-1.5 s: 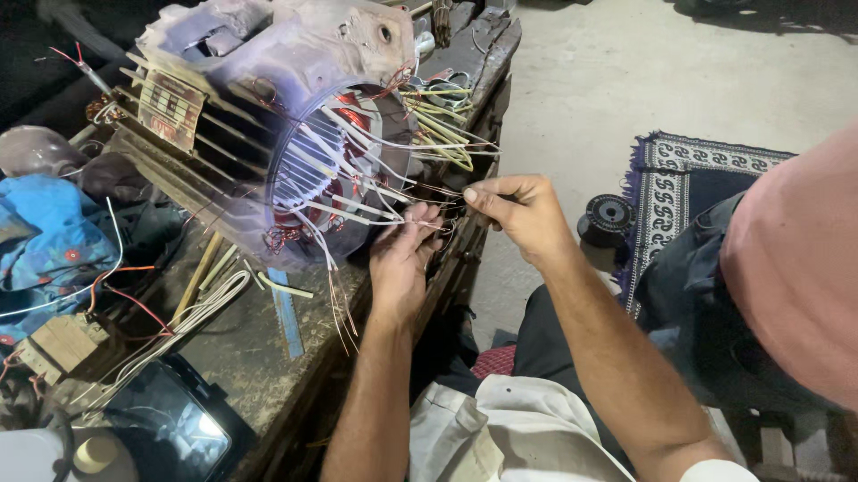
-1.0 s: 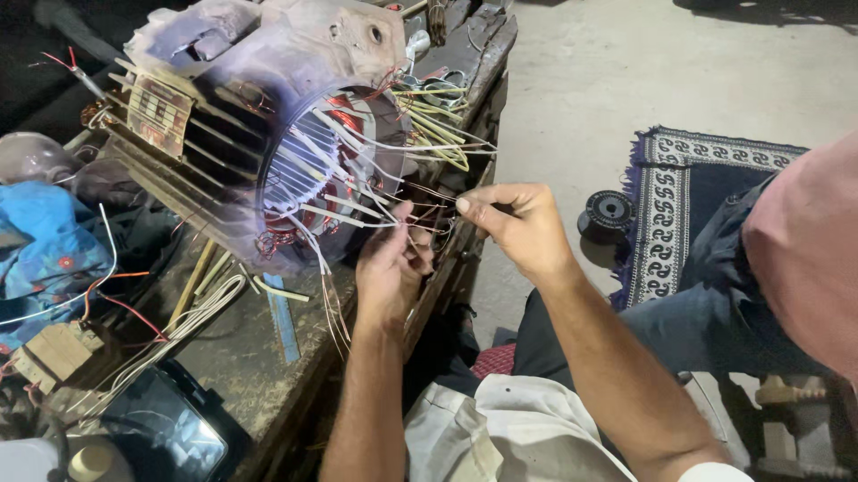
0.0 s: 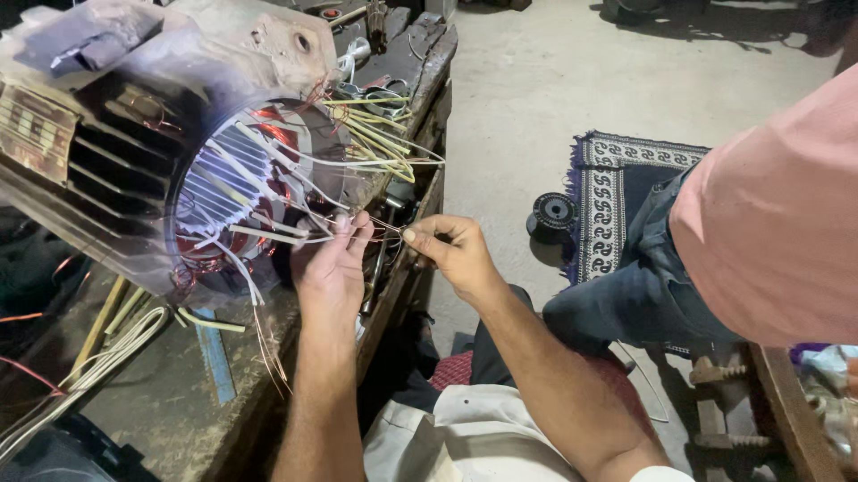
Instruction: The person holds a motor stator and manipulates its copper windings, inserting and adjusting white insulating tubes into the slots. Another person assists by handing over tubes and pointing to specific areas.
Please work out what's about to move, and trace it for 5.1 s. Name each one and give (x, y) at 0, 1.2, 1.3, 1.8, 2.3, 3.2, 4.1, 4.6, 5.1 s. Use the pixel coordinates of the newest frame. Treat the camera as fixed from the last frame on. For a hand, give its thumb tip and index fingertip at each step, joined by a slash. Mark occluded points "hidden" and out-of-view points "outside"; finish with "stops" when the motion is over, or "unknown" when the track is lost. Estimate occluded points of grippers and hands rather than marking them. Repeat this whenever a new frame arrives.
bunch of white-sleeved copper leads: (316, 214) (318, 202) (318, 200) (311, 198) (319, 195) (314, 194) (318, 195) (310, 195) (310, 194)
left hand: (341, 226)/(331, 221) (356, 204)/(348, 191) (357, 203)/(349, 191) (356, 207)/(347, 194) (362, 204)/(353, 194) (359, 204)/(351, 194) stops
right hand: (410, 236)/(407, 239) (421, 222)/(417, 229) (421, 197)/(421, 208) (394, 222)/(382, 210) (397, 196)/(402, 199) (392, 173)/(396, 179) (401, 195)/(403, 186) (399, 200)/(396, 190) (394, 219)/(379, 202)

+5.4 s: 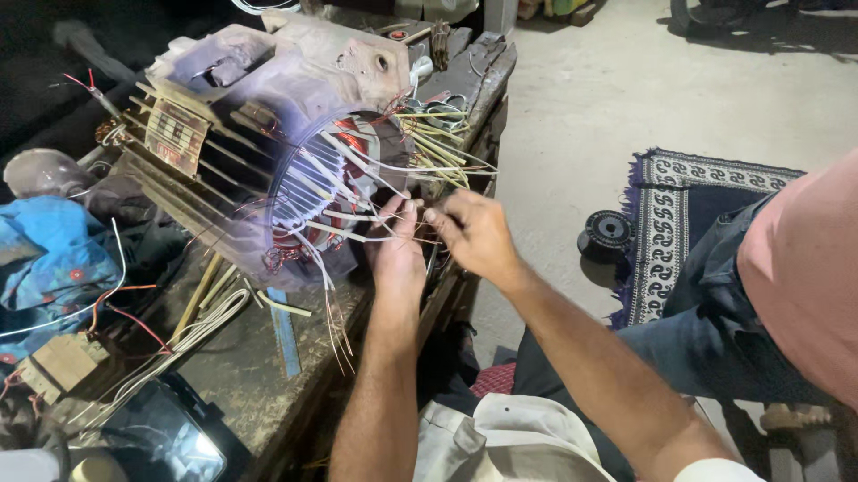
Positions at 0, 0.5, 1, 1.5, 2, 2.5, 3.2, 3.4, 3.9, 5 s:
bunch of white-sleeved copper leads: (371, 198) (373, 207) (382, 205) (388, 202) (392, 198) (384, 202) (365, 203) (349, 200) (347, 209) (370, 195)
left hand: (408, 205)/(403, 195) (392, 233)/(403, 220) (410, 230)/(411, 224) (409, 226)/(415, 225) (421, 207)/(419, 186) (431, 198)/(426, 190) (414, 195)/(429, 194) (415, 182)/(422, 196) (418, 197)/(420, 181) (422, 198)/(424, 190)
right hand: (441, 210)/(443, 215) (433, 248)/(434, 228) (450, 238)/(451, 237) (459, 206)/(463, 210) (464, 194)/(470, 203) (475, 186)/(483, 181) (392, 230)/(396, 225) (401, 222)/(425, 215) (362, 288)/(363, 236) (457, 147)/(444, 146)

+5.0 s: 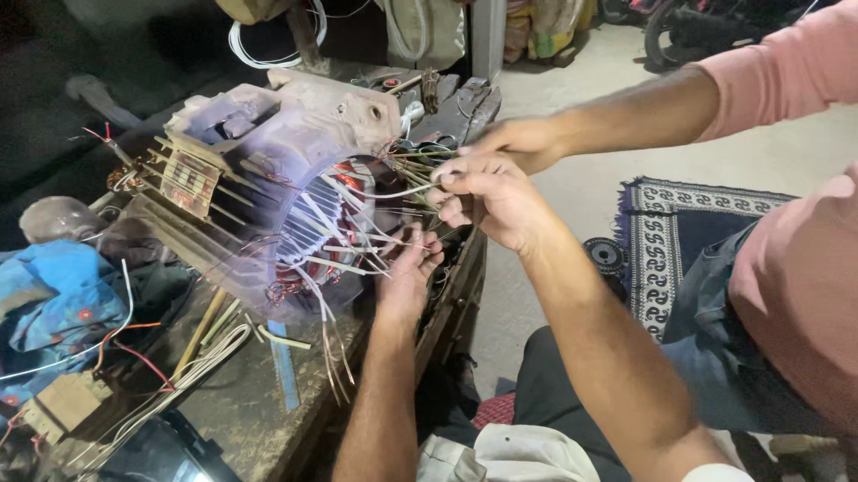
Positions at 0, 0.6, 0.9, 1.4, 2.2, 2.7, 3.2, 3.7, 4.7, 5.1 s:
left hand: (417, 232)/(418, 224) (388, 219)/(406, 205) (395, 234)/(401, 219) (403, 249)/(399, 237) (408, 235)/(410, 228) (410, 237)/(418, 237) (412, 237)/(415, 235) stops
right hand: (448, 184)/(436, 183) (446, 221)/(454, 215) (452, 226)/(454, 219) (456, 231)/(456, 229) (445, 254)/(447, 255) (429, 256)/(432, 256) (438, 216)/(444, 231) (428, 245)/(433, 238) (434, 233)/(435, 231) (435, 242)/(430, 235)

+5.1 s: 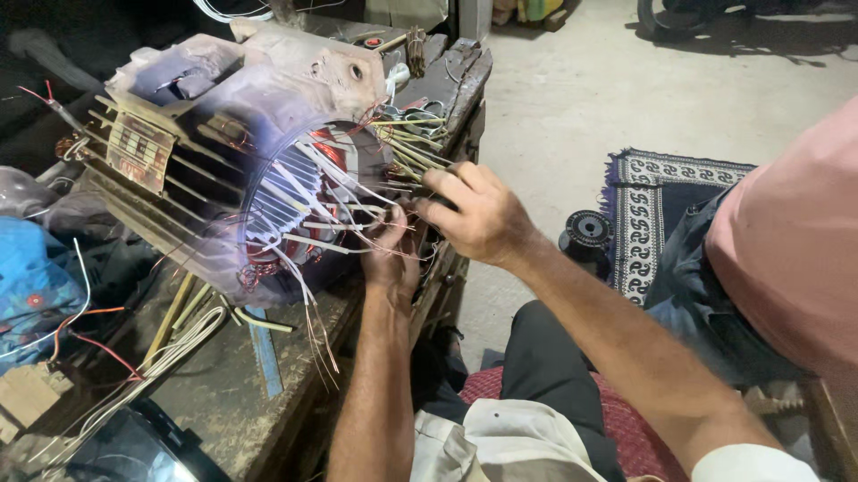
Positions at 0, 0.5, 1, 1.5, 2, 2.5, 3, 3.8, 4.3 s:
left hand: (400, 210)/(400, 202) (394, 214)/(395, 205) (399, 214)/(401, 207) (396, 216)/(402, 204) (398, 208)/(403, 200) (396, 214)/(399, 198) (401, 209)/(404, 201) (417, 205)/(421, 197) (440, 292)/(436, 280)
right hand: (423, 217)/(418, 209) (422, 210)/(424, 214) (446, 216)/(431, 208) (433, 231)/(418, 214) (416, 208)/(421, 218) (432, 229)/(423, 213) (425, 218)/(429, 226) (467, 230)/(483, 201) (436, 232)/(448, 213)

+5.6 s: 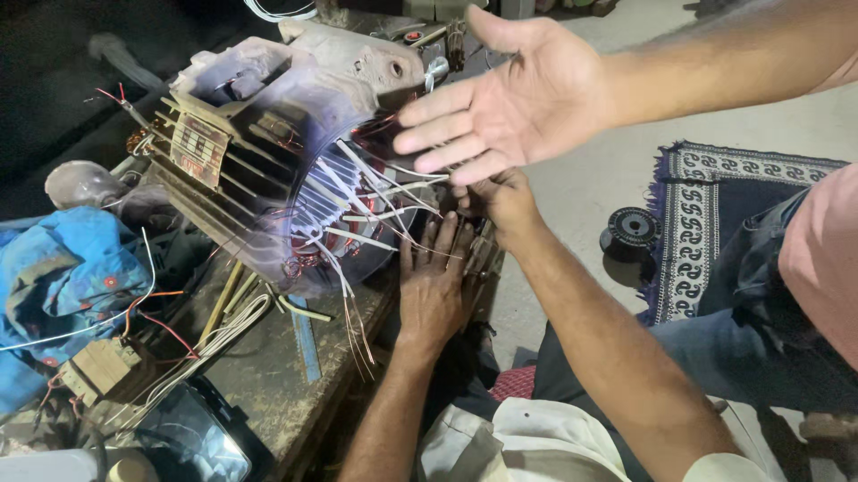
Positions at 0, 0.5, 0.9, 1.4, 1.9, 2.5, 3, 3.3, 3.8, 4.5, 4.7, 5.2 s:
left hand: (475, 275)/(465, 227) (506, 303)/(471, 232) (494, 286)/(433, 210) (484, 283)/(456, 210) (485, 289)/(444, 213) (472, 274)/(458, 222) (463, 271)/(455, 226) (459, 270)/(453, 226) (461, 271)/(456, 222) (440, 305)/(389, 259) (427, 304)/(380, 248) (401, 339)/(365, 292)
right hand: (470, 168)/(466, 175) (469, 192)/(468, 202) (467, 205)/(471, 213) (466, 202)/(471, 208) (469, 183)/(476, 194) (471, 172)/(477, 184) (469, 175)/(477, 186) (469, 176)/(477, 187) (475, 186)/(482, 196) (446, 273)/(423, 221) (439, 271)/(414, 219) (398, 331)/(372, 263)

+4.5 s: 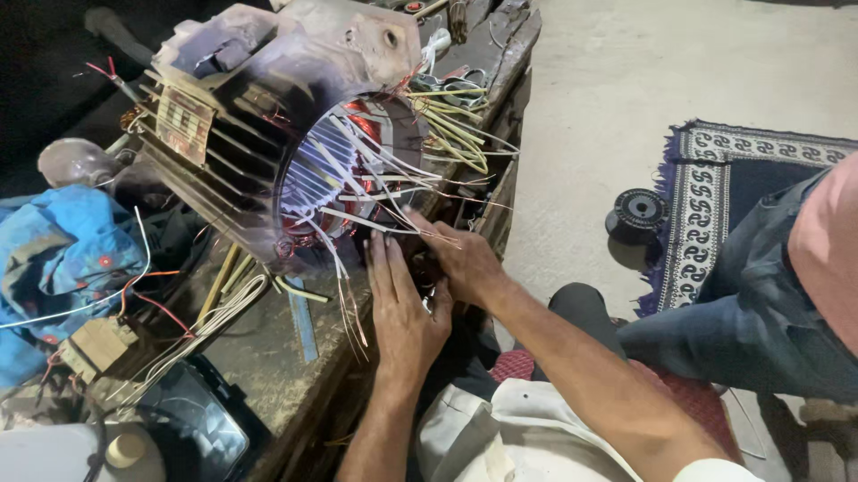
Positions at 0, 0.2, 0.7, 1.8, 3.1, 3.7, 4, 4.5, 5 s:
pair of white-sleeved copper leads: (341, 269) (341, 269) (341, 269) (341, 269) (341, 269) (325, 243) (321, 244) (336, 231) (337, 262)
left hand: (439, 287)/(388, 240) (427, 285)/(379, 228) (400, 320)/(363, 273) (345, 329)/(279, 279) (346, 328)/(282, 280) (346, 300)/(334, 282) (327, 305)/(321, 287) (343, 268)/(340, 249) (370, 373)/(342, 362)
right hand: (446, 254)/(423, 201) (439, 252)/(415, 199) (397, 312)/(370, 243) (351, 336)/(314, 260) (378, 306)/(356, 269) (343, 290)/(297, 249) (353, 286)/(309, 245) (392, 212)/(377, 160) (378, 233)/(358, 176)

